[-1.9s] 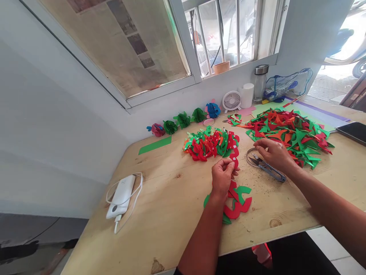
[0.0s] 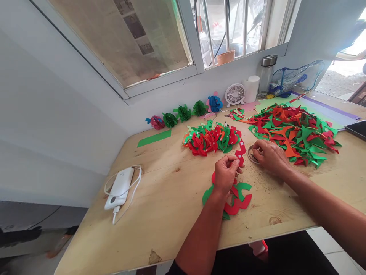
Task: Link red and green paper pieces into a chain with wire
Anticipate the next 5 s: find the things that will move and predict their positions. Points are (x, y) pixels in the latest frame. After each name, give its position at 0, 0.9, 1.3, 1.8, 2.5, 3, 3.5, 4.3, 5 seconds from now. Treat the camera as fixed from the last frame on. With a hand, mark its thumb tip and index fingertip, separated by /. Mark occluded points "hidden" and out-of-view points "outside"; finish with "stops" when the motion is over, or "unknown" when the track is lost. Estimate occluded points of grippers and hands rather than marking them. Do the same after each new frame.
right hand: (255, 150)/(255, 152) (246, 154)/(246, 158) (243, 160)/(244, 164) (245, 155)/(247, 159) (246, 155)/(249, 158) (246, 154)/(248, 158) (244, 158)/(245, 161) (244, 157)/(246, 160) (244, 155)/(244, 159)

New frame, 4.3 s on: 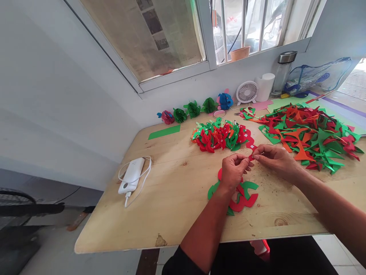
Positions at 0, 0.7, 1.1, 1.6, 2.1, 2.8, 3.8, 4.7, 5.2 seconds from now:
right hand: (253, 156)/(254, 160) (253, 154)/(252, 158) (253, 154)/(252, 158) (253, 154)/(252, 158) (252, 153)/(252, 158) (253, 153)/(253, 158) (250, 155)/(246, 159) (252, 153)/(250, 157) (252, 154)/(251, 158)

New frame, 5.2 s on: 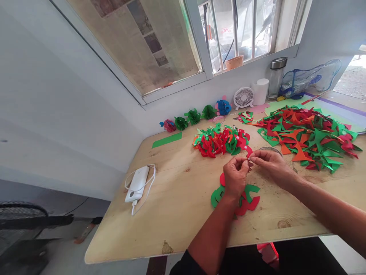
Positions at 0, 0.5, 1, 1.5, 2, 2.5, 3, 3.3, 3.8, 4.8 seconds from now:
right hand: (250, 157)/(250, 161) (249, 158)/(250, 161) (250, 157)/(248, 161) (250, 158)/(249, 161) (250, 157)/(248, 161) (248, 158)/(247, 162) (251, 160)/(245, 161) (255, 152)/(251, 147) (254, 153)/(253, 158) (253, 155)/(253, 160)

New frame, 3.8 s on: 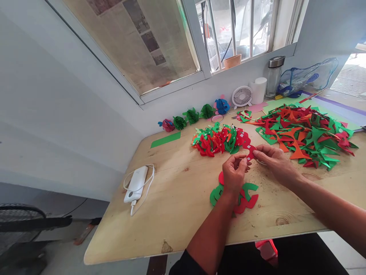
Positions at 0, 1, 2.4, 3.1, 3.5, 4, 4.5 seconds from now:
red paper cutout with white tape dots: (250, 152) (248, 152) (241, 160) (240, 160) (247, 165) (251, 167) (246, 162)
left hand: (248, 158)/(248, 157) (249, 157)/(249, 162) (241, 156)/(238, 152) (241, 157)/(239, 155) (251, 159)/(250, 161) (256, 164)/(255, 167) (247, 160)/(247, 165)
right hand: (252, 151)/(252, 156) (251, 153)/(251, 158) (247, 162)/(251, 167) (246, 160)/(250, 166) (249, 156)/(247, 158) (251, 154)/(250, 160) (268, 139)/(264, 141)

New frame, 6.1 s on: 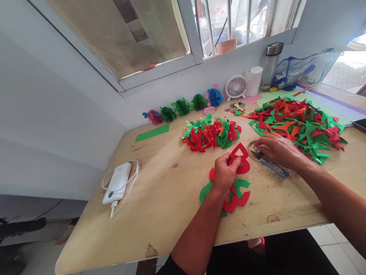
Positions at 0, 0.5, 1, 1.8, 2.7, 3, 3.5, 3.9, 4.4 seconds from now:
right hand: (258, 147)/(255, 148) (257, 145)/(257, 148) (252, 145)/(252, 147) (251, 146)/(251, 149) (239, 146)/(240, 149) stops

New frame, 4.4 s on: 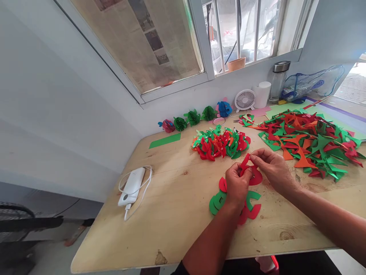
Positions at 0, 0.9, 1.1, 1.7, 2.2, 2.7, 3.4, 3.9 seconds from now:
right hand: (250, 155)/(252, 159) (250, 156)/(253, 159) (250, 155)/(253, 158) (250, 156)/(252, 152) stops

